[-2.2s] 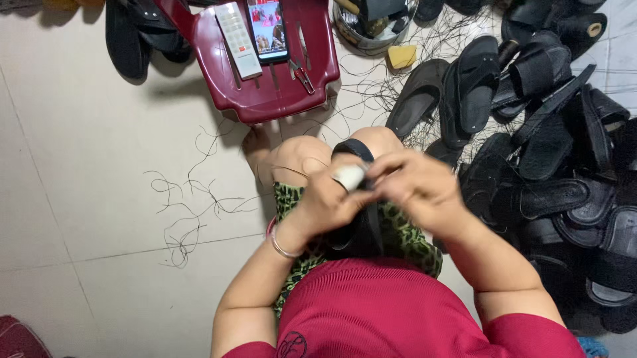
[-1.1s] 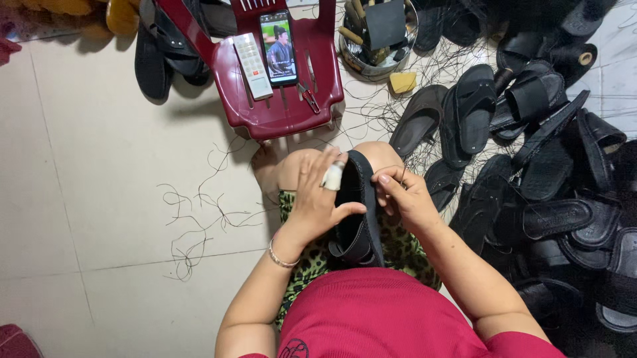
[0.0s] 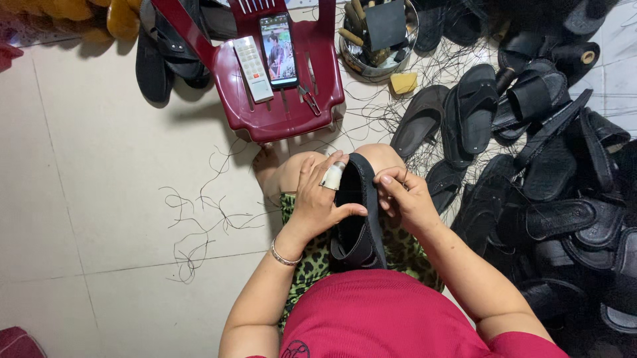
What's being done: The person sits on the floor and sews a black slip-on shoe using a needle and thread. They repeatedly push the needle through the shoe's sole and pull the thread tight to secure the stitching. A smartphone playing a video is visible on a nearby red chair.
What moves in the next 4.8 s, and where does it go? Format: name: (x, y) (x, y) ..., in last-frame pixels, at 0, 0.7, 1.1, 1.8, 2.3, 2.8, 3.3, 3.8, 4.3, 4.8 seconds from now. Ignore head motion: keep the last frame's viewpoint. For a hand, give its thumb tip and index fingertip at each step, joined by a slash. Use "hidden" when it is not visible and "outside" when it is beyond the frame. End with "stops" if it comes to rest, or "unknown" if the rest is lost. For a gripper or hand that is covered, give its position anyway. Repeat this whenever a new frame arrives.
sewing awl needle: hidden hidden hidden hidden hidden hidden hidden hidden (417, 172) (372, 190)
black sewing thread: (392, 171) (392, 169) (392, 169) (392, 170) (392, 170) (392, 170) (392, 170) (351, 194) (308, 188) (288, 181)
left hand: (369, 214)/(347, 157) (369, 214)/(347, 156) (369, 214)/(347, 156) (368, 214)/(346, 156) (369, 213)/(346, 157) (370, 214)/(346, 157) (370, 214)/(347, 157) (347, 196)/(339, 192) (265, 183)/(255, 188) (366, 211)/(347, 153)
right hand: (384, 178)/(377, 181) (384, 178)/(377, 180) (384, 178)/(377, 181) (383, 178)/(377, 181) (384, 178)/(378, 180) (384, 178)/(377, 180) (384, 178)/(377, 181) (384, 178)/(377, 182) (411, 179)/(409, 148) (392, 198)/(378, 187)

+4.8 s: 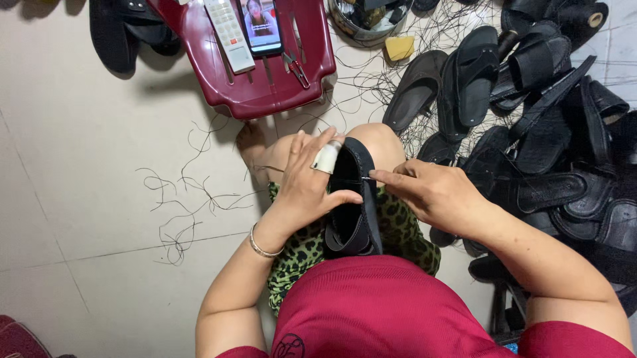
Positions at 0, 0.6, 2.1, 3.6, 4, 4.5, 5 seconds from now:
sewing awl needle: (370, 179) (367, 174) (431, 173) hidden hidden hidden (407, 187)
black sewing thread: (279, 171) (279, 171) (387, 174) (356, 188) (387, 177) (308, 162) (290, 169)
left hand: (363, 202)/(342, 138) (367, 195)/(346, 135) (346, 175)/(347, 155) (343, 190)/(337, 209) (312, 210)/(321, 214) (192, 114)/(223, 117) (357, 197)/(357, 173)
right hand: (392, 188)/(377, 176) (391, 182)/(378, 176) (451, 182)/(421, 154) (381, 172)/(382, 178) (524, 103)/(528, 86) (404, 169)/(397, 201) (365, 191)/(363, 184)

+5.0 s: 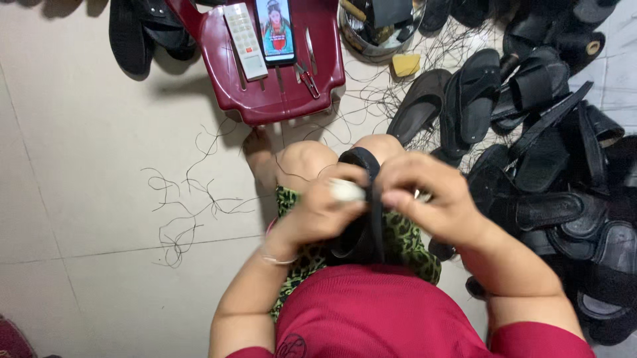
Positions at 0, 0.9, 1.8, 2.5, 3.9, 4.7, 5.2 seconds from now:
sewing awl needle: (418, 195) (382, 181) (371, 180) hidden hidden hidden hidden
black sewing thread: (303, 173) (275, 182) (347, 178) (396, 173) (396, 166) (321, 172) (300, 175)
left hand: (367, 204)/(368, 181) (372, 199)/(359, 146) (350, 170)/(346, 173) (356, 179)/(349, 175) (313, 179)/(334, 171) (309, 148)/(309, 134) (205, 158)/(231, 174)
right hand: (377, 198)/(376, 191) (412, 187)/(391, 181) (386, 185)/(382, 168) (414, 171)/(409, 187) (432, 148)/(437, 130) (428, 142)/(408, 168) (407, 187)/(396, 183)

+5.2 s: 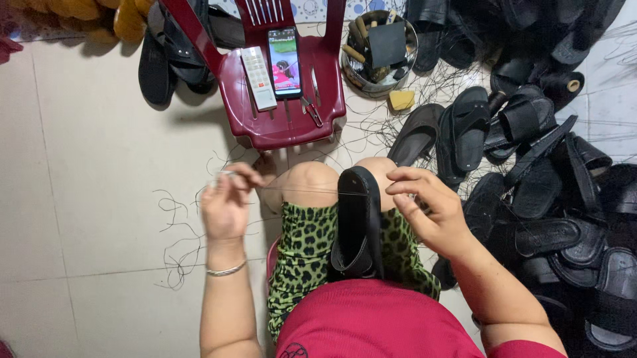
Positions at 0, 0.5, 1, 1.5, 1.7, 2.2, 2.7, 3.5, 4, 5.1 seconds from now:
black slip-on sandal: (358, 223) (358, 223) (357, 224) (373, 233) (374, 223) (358, 237) (357, 229) stops
black sewing thread: (304, 191) (293, 193) (302, 194) (353, 219) (346, 221) (259, 233) hidden hidden (354, 213) (355, 212)
left hand: (220, 171)/(242, 186) (215, 184)/(230, 194) (257, 185)/(248, 188) (330, 225)/(322, 221) (276, 246)/(269, 246) (210, 248)/(195, 254) (367, 245)/(356, 181) (375, 235)/(363, 178) (365, 226)/(357, 222) (355, 220)/(354, 203)
right hand: (398, 195)/(388, 192) (390, 194)/(382, 192) (365, 201)/(368, 167) (385, 209)/(386, 171) (391, 209)/(401, 185) (352, 230)/(359, 196) (399, 235)/(386, 214) (397, 217)/(387, 211) (384, 219)/(383, 205) (381, 218)/(380, 204)

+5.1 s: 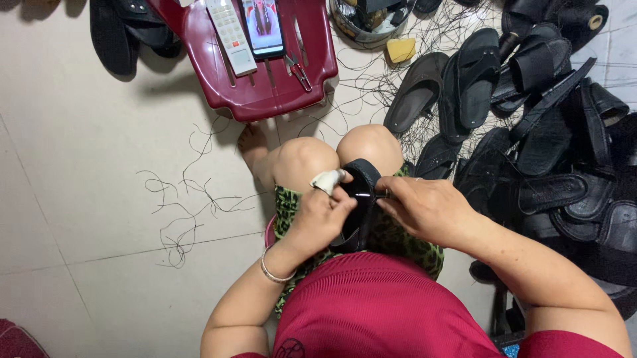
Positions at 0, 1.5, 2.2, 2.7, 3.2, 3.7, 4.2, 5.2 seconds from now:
sewing awl needle: (374, 196) (371, 196) (373, 196) (372, 195) (373, 196) (428, 198) (414, 206) (384, 222)
black sewing thread: (351, 193) (355, 191) (363, 197) (351, 193) (360, 194) (397, 197) (401, 182) (390, 203)
left hand: (352, 202)/(351, 183) (357, 202)/(356, 172) (369, 209)/(372, 181) (353, 190)/(350, 191) (363, 206)/(363, 172) (375, 210)/(361, 193) (366, 200)/(358, 195) (353, 188)/(347, 189)
right hand: (381, 201)/(379, 185) (383, 204)/(380, 193) (386, 202)/(380, 192) (385, 204)/(380, 193) (388, 204)/(381, 195) (419, 210)/(406, 190) (402, 188)/(398, 200) (389, 212)/(379, 221)

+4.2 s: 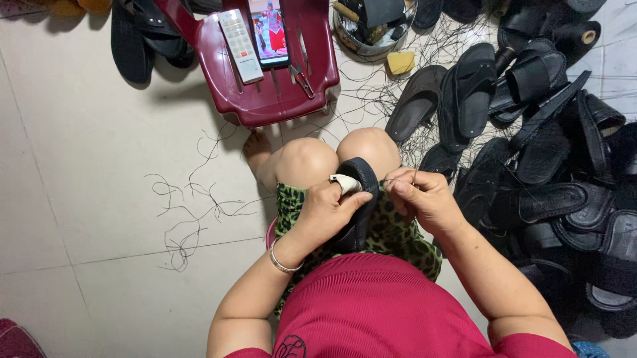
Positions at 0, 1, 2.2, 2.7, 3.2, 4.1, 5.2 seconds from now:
black slip-on sandal: (354, 206) (352, 207) (351, 202) (351, 202) (352, 204) (371, 214) (360, 195)
sewing awl needle: (408, 201) (378, 215) hidden hidden hidden hidden hidden
black sewing thread: (396, 179) (384, 197) (293, 165) (346, 180) (265, 197) (337, 241) hidden
left hand: (363, 197)/(355, 192) (349, 183)/(344, 184) (218, 149)/(255, 127) (316, 149)/(317, 143) (198, 186)/(196, 200) (319, 252)/(315, 248) (365, 218)/(346, 183)
right hand: (397, 184)/(394, 197) (384, 205)/(374, 214) (391, 208)/(386, 208) (421, 155)/(406, 176) (376, 199)/(372, 160) (389, 211)/(399, 182) (383, 178)/(373, 167)

